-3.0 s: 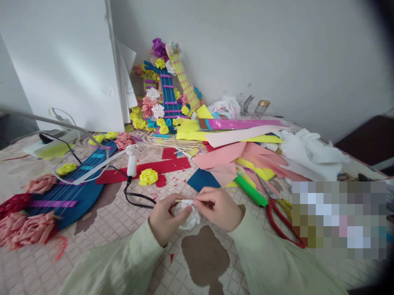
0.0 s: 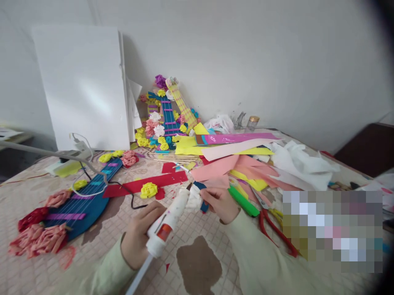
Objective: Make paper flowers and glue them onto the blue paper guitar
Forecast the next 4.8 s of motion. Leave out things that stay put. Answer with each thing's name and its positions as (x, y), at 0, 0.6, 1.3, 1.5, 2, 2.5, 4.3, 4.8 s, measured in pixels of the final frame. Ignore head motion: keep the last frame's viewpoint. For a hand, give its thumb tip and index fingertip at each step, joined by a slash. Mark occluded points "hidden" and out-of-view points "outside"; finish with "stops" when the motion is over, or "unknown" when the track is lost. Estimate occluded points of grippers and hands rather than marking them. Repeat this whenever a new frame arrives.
white paper flower: (194, 199) (188, 195) (189, 196) (190, 195) (190, 195) (189, 191) (200, 187) (198, 188)
white hot glue gun: hidden (176, 230) (175, 231) (176, 229) (178, 230) (180, 233) (135, 169) (136, 174)
right hand: (200, 191)/(199, 198) (200, 192)/(197, 200) (200, 193)/(198, 202) (199, 193)/(199, 203) (200, 192)/(199, 203) (200, 193)/(199, 204) (208, 185)/(211, 196) (207, 185)/(208, 197)

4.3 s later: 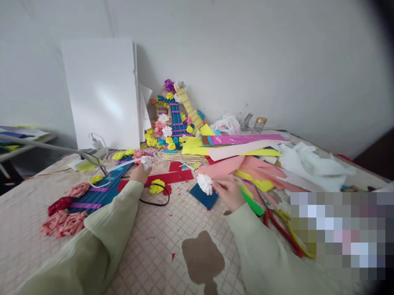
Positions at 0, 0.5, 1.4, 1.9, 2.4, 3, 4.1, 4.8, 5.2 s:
white paper flower: (205, 184) (203, 185) (191, 207) (188, 207) (186, 207) (182, 206) (175, 215) (173, 202) (173, 201)
wooden stick: (218, 185) (217, 187) (209, 199) (205, 201) (203, 202) (196, 201) (191, 210) (191, 202) (190, 203)
left hand: (152, 168)/(148, 170) (148, 173)/(137, 169) (197, 214)/(195, 211) (194, 214)/(192, 208) (193, 214)/(192, 206) (190, 207)/(189, 206) (182, 220)/(181, 208) (180, 200)/(179, 200) (181, 197)/(178, 202)
right hand: (213, 181)/(215, 193) (212, 182)/(212, 193) (201, 198)/(204, 210) (198, 201)/(194, 205) (197, 203)/(194, 204) (195, 203)/(191, 203) (186, 213)/(189, 209) (193, 203)/(192, 212) (192, 204)/(192, 214)

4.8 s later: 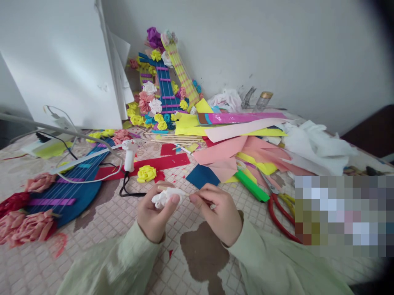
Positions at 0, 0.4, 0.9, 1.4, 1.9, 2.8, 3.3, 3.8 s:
white paper flower: (167, 197) (166, 195) (170, 193) (175, 192) (162, 176) (164, 180) (173, 192) (179, 200)
wooden stick: (190, 195) (188, 195) (190, 194) (196, 191) (204, 187) (206, 195) (188, 215) (188, 215)
left hand: (176, 194)/(174, 194) (177, 190)/(173, 195) (176, 186)/(170, 193) (179, 186)/(178, 187) (156, 177)/(158, 171) (155, 180)/(154, 175) (165, 184)/(167, 181) (174, 188)/(177, 190)
right hand: (194, 197)/(192, 206) (192, 197)/(192, 207) (191, 194)/(198, 209) (195, 190)/(200, 203) (204, 186)/(201, 193) (199, 184)/(193, 184) (195, 179)/(190, 177) (190, 162)/(188, 153)

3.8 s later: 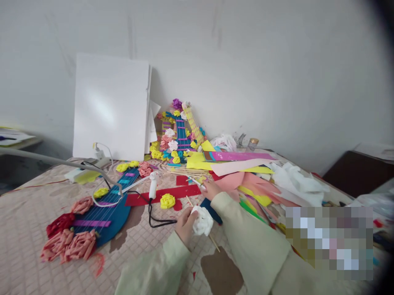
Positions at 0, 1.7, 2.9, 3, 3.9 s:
white marker with teal band: (196, 182) (196, 194) stops
salmon pink paper sheet: (229, 182) (231, 173) (221, 184) stops
magenta paper strip: (241, 156) (241, 156) (249, 155) (253, 154) (238, 154)
pale pink paper strip: (240, 166) (240, 166) (253, 161) (255, 160) (237, 159)
yellow paper strip: (199, 161) (199, 161) (202, 150) (202, 149) (196, 161)
left hand: (199, 210)/(199, 213) (193, 209)/(191, 208) (199, 209)/(199, 213) (200, 210)/(200, 214) (203, 211)/(204, 219)
right hand: (202, 192)/(200, 184) (231, 176)/(232, 179) (228, 160)/(229, 160) (230, 157)/(232, 158) (205, 169)/(202, 164)

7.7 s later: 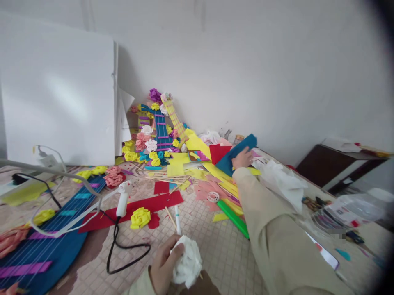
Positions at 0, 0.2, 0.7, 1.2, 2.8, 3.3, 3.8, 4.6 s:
dark blue paper strip: hidden (219, 148) (244, 149) (223, 183) hidden hidden hidden (221, 196)
white marker: hidden hidden hidden hidden (185, 170) hidden hidden (153, 197)
salmon pink paper sheet: hidden (240, 175) (225, 152) (238, 163) hidden hidden hidden (239, 172)
yellow paper strip: hidden (184, 160) (185, 150) stops
left hand: (185, 245)/(188, 249) (185, 245)/(187, 250) (183, 244)/(186, 251) (182, 245)/(186, 251) (182, 245)/(186, 252) (185, 245)/(185, 254) (184, 244)/(185, 252) (189, 251)/(188, 261)

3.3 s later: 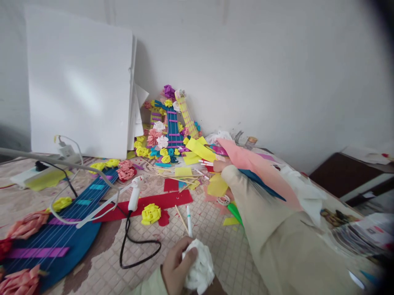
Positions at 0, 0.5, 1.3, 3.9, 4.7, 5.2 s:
white paper flower: (199, 265) (198, 265) (200, 272) (201, 276) (202, 280) (204, 283)
dark blue paper strip: hidden hidden (233, 199) (252, 165) stops
white marker: hidden hidden (165, 194) (171, 198) stops
salmon pink paper sheet: hidden hidden (261, 178) (279, 189) stops
left hand: (199, 248)/(197, 257) (198, 246)/(197, 254) (203, 255)/(201, 264) (197, 257)/(197, 261) (199, 260)/(201, 265) (202, 262)/(202, 267)

